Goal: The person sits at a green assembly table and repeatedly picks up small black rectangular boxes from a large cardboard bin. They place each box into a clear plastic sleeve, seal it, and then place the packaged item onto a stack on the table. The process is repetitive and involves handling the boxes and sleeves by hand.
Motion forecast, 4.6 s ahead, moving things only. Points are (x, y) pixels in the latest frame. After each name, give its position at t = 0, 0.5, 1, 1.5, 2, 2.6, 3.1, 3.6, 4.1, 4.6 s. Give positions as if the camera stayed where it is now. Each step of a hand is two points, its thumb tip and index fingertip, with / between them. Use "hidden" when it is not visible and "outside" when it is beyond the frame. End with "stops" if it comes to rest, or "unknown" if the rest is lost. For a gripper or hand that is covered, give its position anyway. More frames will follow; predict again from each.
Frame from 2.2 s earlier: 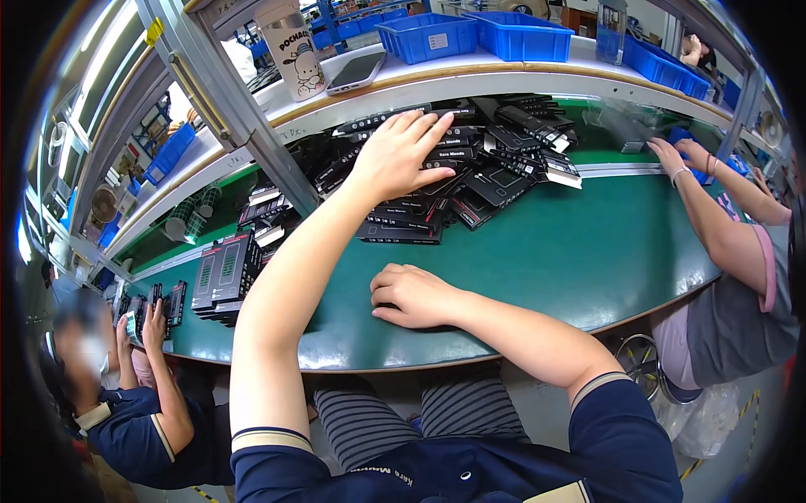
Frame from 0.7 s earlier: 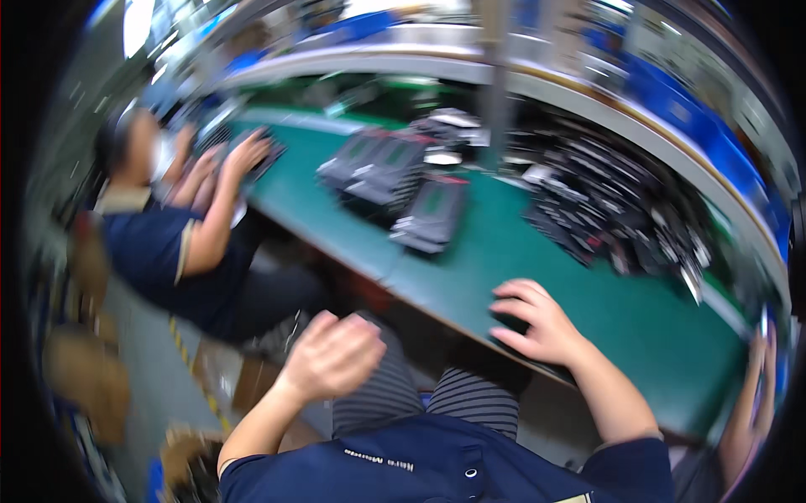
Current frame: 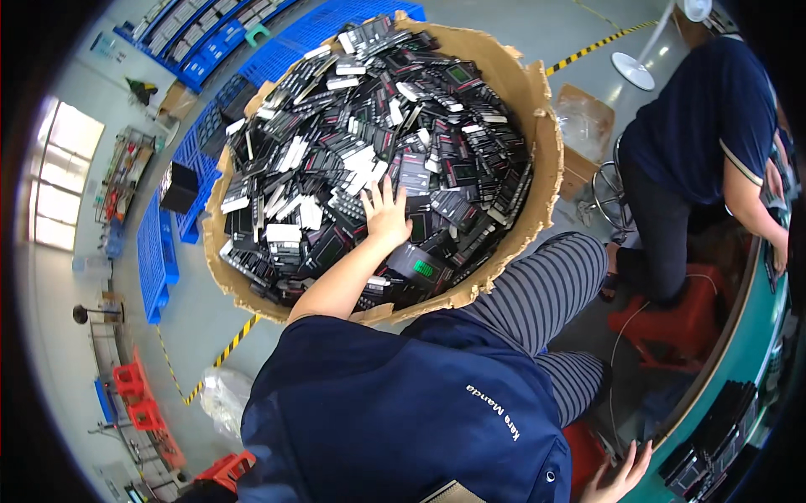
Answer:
bunch of flat black boxes: hidden hidden hidden hidden hidden hidden hidden hidden (366, 99) (601, 324)
left hand: (409, 224)/(400, 185) (352, 222)/(375, 166) (353, 195)/(372, 166) (357, 194)/(366, 187) (339, 197)/(364, 159) (365, 190)/(388, 153) (378, 182)/(413, 159) (369, 162)/(382, 144) (369, 133)/(374, 106) (581, 332)/(618, 301)
right hand: (612, 457)/(635, 444) (627, 440)/(648, 425) (627, 440)/(647, 425) (626, 442)/(643, 427) (624, 443)/(642, 426) (626, 448)/(642, 431) (625, 448)/(638, 435) (624, 448)/(636, 436) (622, 447)/(634, 436) (618, 440)/(653, 423)

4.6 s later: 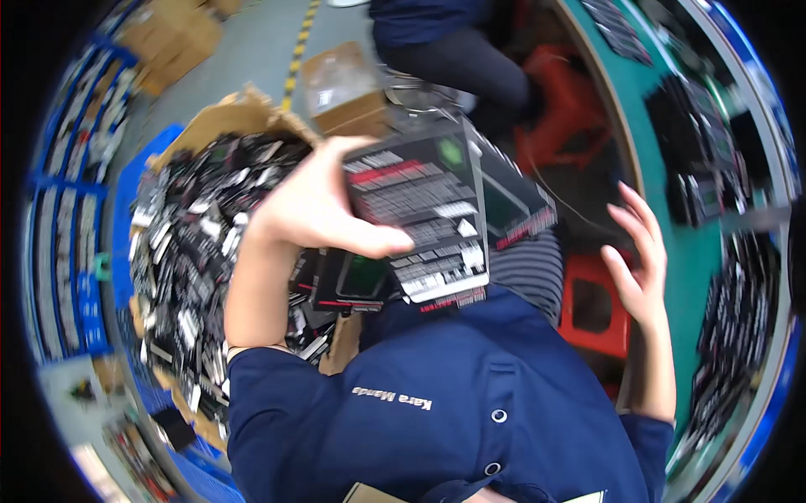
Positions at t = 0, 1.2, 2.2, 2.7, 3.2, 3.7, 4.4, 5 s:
bunch of flat black boxes: (422, 214) (505, 244) (509, 249) (513, 251) (509, 251) (537, 246) (689, 444) (723, 407)
bunch of flat black boxes: hidden hidden hidden (252, 287) (239, 278) (205, 131) (617, 273) (685, 303)
left hand: (406, 243)/(421, 179) (488, 254)/(458, 202) (264, 334)/(267, 293) (286, 324)/(286, 281) (264, 293)/(244, 248) (243, 153)/(193, 133) (635, 268)/(646, 204) (708, 283)/(686, 243)
right hand: (601, 255)/(613, 209) (524, 264)/(499, 231) (553, 248)/(521, 230) (554, 247)/(520, 235) (550, 248)/(520, 235) (566, 283)/(538, 233) (676, 459)/(683, 445) (708, 427)/(704, 431)

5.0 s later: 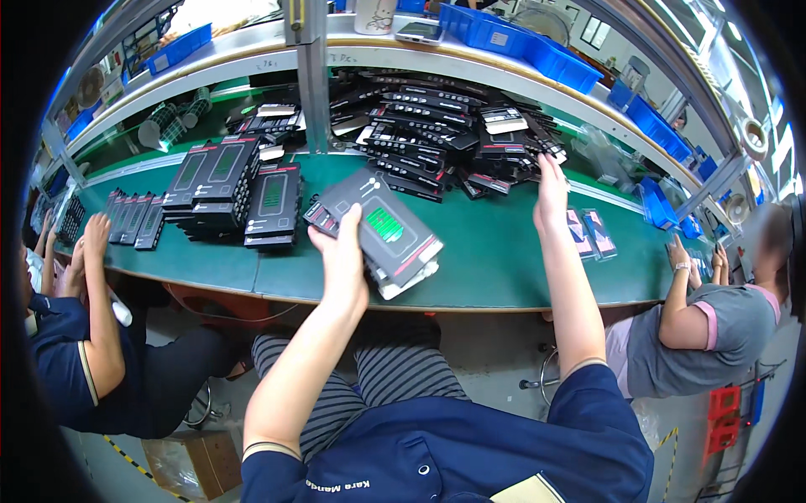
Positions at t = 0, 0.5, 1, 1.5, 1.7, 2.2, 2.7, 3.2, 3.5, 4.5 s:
bunch of flat black boxes: (375, 233) (400, 174) (370, 183) stops
black retail box: hidden hidden (449, 197) (449, 211) (409, 213) (387, 254) (400, 275) (411, 279) (422, 240) (286, 191)
clear sleeve with pink and blue item: (577, 233) (577, 233) (561, 227) (554, 234) (551, 232) (548, 242) (469, 281) hidden hidden hidden
left hand: (354, 205)/(322, 214) (412, 204)/(366, 195) (441, 221)/(454, 190) (443, 241)/(461, 186) (405, 241)/(418, 205) (399, 277)/(380, 248) (408, 307)/(410, 249) (418, 307)/(416, 250) (445, 260)/(403, 226) (281, 188)/(276, 158)
right hand: (535, 156)/(541, 153) (527, 232)/(543, 214) (555, 243)/(565, 237) (551, 249)/(562, 245) (550, 247)/(562, 243) (548, 255)/(566, 245) (468, 304)/(474, 278) (448, 295)/(436, 262) (449, 235)/(431, 219) (456, 256)/(478, 214)

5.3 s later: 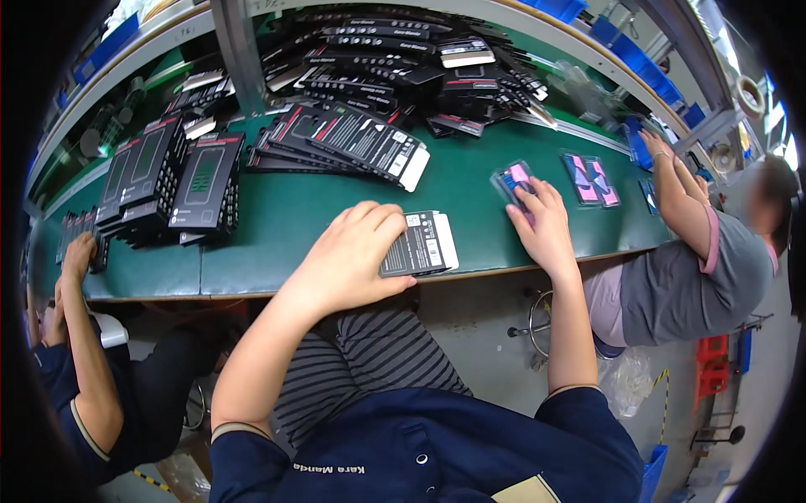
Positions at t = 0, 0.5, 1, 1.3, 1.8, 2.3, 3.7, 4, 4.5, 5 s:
black retail box: (403, 243) (384, 236) (373, 247) (395, 259) (366, 221) (365, 226) (190, 188) stops
black retail box: (371, 145) (371, 145) (371, 145) (371, 145) (371, 145) (371, 145) (374, 203) (398, 224) (397, 250) (376, 199)
clear sleeve with pink and blue item: (518, 189) (467, 228) (435, 240) (404, 261) hidden hidden hidden hidden hidden hidden
clear sleeve with pink and blue item: (581, 179) (581, 179) (581, 179) (581, 179) (581, 179) (581, 179) (581, 179) (583, 175) (455, 246) hidden
left hand: (406, 281)/(402, 231) (386, 272)/(380, 205) (374, 277)/(370, 215) (396, 285)/(404, 220) (382, 198)/(348, 175) (368, 198)/(356, 179) (324, 241)/(325, 187) (394, 280)/(384, 230) (395, 278)/(393, 213) (418, 235)/(338, 166)
right hand: (514, 206)/(525, 185) (481, 254)/(476, 223) (459, 266)/(459, 236) (408, 290)/(400, 222) (418, 201)/(405, 183) (397, 221)/(440, 183) (423, 224)/(425, 184) (563, 176)/(577, 171) (465, 275)/(454, 243) (419, 191)/(388, 172)

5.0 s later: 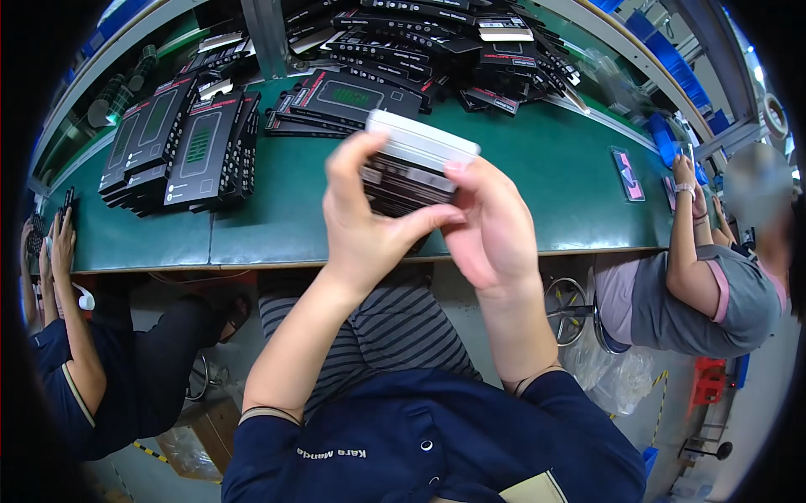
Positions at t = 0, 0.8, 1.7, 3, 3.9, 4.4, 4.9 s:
black retail box: (413, 170) (383, 198) (201, 117) stops
black retail box: (359, 98) (359, 98) (414, 163) (406, 229) (408, 194) (396, 201) (399, 203)
clear sleeve with pink and blue item: (627, 175) (627, 175) (627, 175) (455, 234) (379, 186) hidden hidden
left hand: (453, 211)/(376, 131) (357, 175)/(332, 152) (383, 181)/(398, 141) (415, 256)/(426, 183) (380, 158)/(357, 104) (393, 178)/(376, 163) (398, 166)/(371, 152)
right hand: (461, 165)/(427, 142) (390, 223)/(443, 211) (545, 155)/(555, 122) (459, 258)/(431, 185) (477, 204)/(432, 161) (458, 182)/(439, 157) (457, 172)/(471, 157)

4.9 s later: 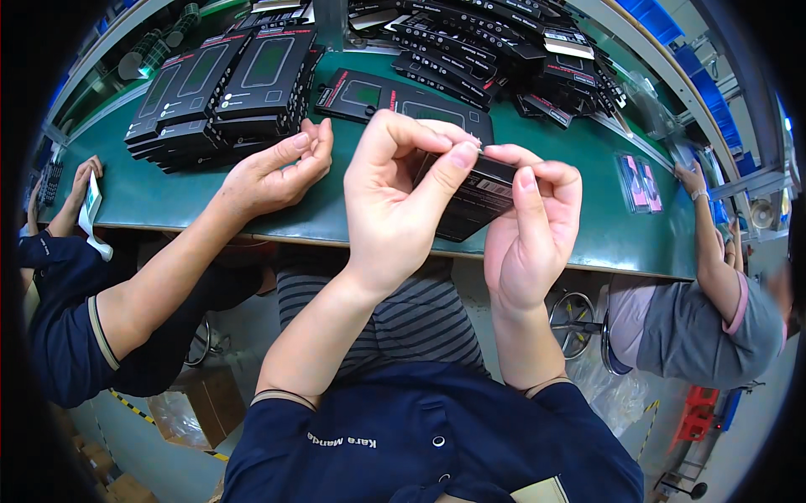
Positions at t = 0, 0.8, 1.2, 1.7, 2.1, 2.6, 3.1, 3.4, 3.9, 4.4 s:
black retail box: (476, 195) (261, 63) (261, 63) hidden hidden hidden hidden hidden hidden hidden
black retail box: (441, 116) (441, 116) (433, 131) (501, 260) (456, 225) (466, 212) (458, 187) (454, 193) (278, 141) (274, 148)
black retail box: (356, 96) (356, 96) (356, 96) (356, 96) (356, 96) (356, 96) (356, 96) (356, 96) (385, 96) (454, 232)
clear sleeve with pink and blue item: (632, 182) (632, 182) (632, 182) (634, 173) (563, 196) hidden hidden hidden hidden hidden
clear sleeve with pink and blue item: (649, 185) (649, 185) (649, 185) (649, 185) (649, 185) (649, 185) (649, 185) (649, 185) (649, 185) (657, 200)
left hand: (475, 158)/(450, 139) (431, 166)/(430, 162) (440, 177)/(432, 172) (465, 276)/(494, 255) (450, 254)/(447, 179) (461, 247)/(469, 162) (448, 138)/(429, 123) (451, 155)/(430, 147) (265, 154)/(253, 124) (441, 262)/(476, 224)
right hand: (526, 174)/(540, 163) (357, 90)/(316, 56) (474, 174)/(471, 137) (625, 177)/(640, 169) (554, 213)/(571, 198) (511, 240)/(506, 189) (497, 166)/(501, 144) (482, 177)/(514, 164) (399, 168)/(411, 122) (621, 172)/(642, 162)

